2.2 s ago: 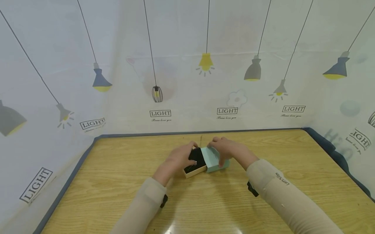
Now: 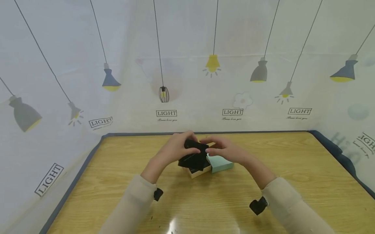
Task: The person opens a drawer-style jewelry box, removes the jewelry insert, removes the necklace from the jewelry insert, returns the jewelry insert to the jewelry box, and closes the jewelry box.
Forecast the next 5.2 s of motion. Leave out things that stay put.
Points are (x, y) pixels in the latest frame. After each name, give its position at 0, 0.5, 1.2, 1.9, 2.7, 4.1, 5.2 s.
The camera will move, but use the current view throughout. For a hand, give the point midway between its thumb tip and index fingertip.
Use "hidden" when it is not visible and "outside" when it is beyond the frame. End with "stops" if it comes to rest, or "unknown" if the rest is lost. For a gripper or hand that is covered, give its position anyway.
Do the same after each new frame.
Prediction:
black foam jewelry insert: (194, 155) (193, 156) (193, 153) (200, 146) (202, 143) (201, 147) (200, 147)
thin silver necklace: hidden (192, 157) (196, 156) (201, 151) (204, 149) (202, 151) (201, 152)
left hand: (198, 146) (200, 141) (200, 144) (191, 134) (189, 139) (189, 137) (192, 141)
right hand: (203, 145) (198, 152) (199, 152) (206, 150) stops

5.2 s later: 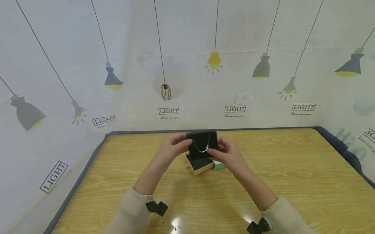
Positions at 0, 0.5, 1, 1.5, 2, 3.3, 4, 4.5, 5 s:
left hand: (194, 138) (193, 138) (192, 138) (189, 140) (186, 133) (185, 128) (195, 134) (200, 140) (201, 143)

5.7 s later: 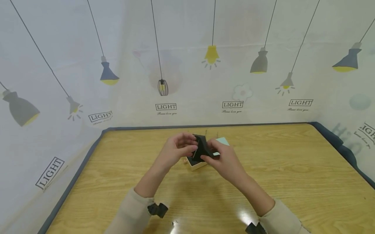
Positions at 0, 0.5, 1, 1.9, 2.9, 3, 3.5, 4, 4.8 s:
black foam jewelry insert: (202, 148) (201, 148) (203, 150) (203, 151) (204, 152) (204, 153) (204, 153) (203, 156) (201, 158)
thin silver necklace: (195, 152) (194, 153) (194, 154) (193, 156) (194, 156) (193, 156) (194, 153) (193, 150) (183, 143)
left hand: (197, 142) (196, 142) (197, 144) (198, 145) (199, 144) (199, 143) (197, 141) (195, 138) (186, 131)
right hand: (201, 152) (201, 154) (202, 154) (204, 154) (205, 154) (205, 155) (207, 156) (207, 158) (208, 159)

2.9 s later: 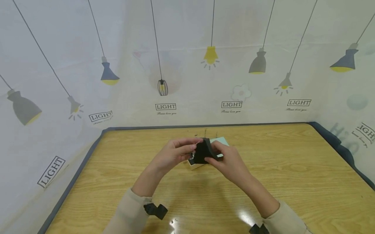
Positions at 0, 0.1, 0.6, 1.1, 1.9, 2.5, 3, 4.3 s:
black foam jewelry insert: (203, 151) (203, 152) (204, 152) (202, 155) (201, 157) (201, 158) (201, 158) hidden
thin silver necklace: (193, 155) (193, 155) (194, 152) (192, 149) (182, 142) (169, 137) (159, 133) (131, 135)
left hand: (198, 143) (198, 142) (197, 140) (195, 137) (185, 130) (169, 126) (157, 123) (131, 124)

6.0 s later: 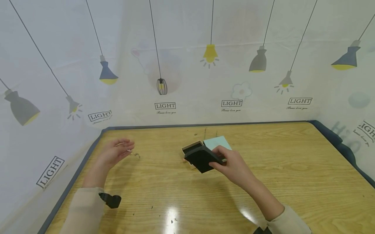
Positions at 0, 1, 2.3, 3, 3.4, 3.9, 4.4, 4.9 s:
black foam jewelry insert: (203, 159) (203, 159) (203, 159) (203, 159) (203, 159) (203, 159) (203, 155) (201, 148)
thin silver necklace: (132, 152) (133, 158) (131, 160) stops
left hand: (135, 142) (133, 156) (128, 156) (129, 154) (130, 152) (133, 150) (141, 146) (151, 143)

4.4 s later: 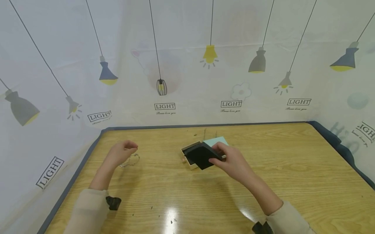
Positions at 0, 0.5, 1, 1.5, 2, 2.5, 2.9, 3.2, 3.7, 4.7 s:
black foam jewelry insert: (203, 155) (201, 149) (198, 141) (193, 138) (190, 138) (191, 140) (192, 141) (192, 141) (191, 143) (190, 146)
left hand: (140, 146) (151, 144) (166, 141) (176, 138) (179, 136) (181, 136) (183, 137) (182, 137) (181, 138) (181, 140)
right hand: (209, 156) (207, 149) (204, 143) (199, 139) (196, 138) (197, 139) (198, 140) (199, 140) (204, 139) (211, 148)

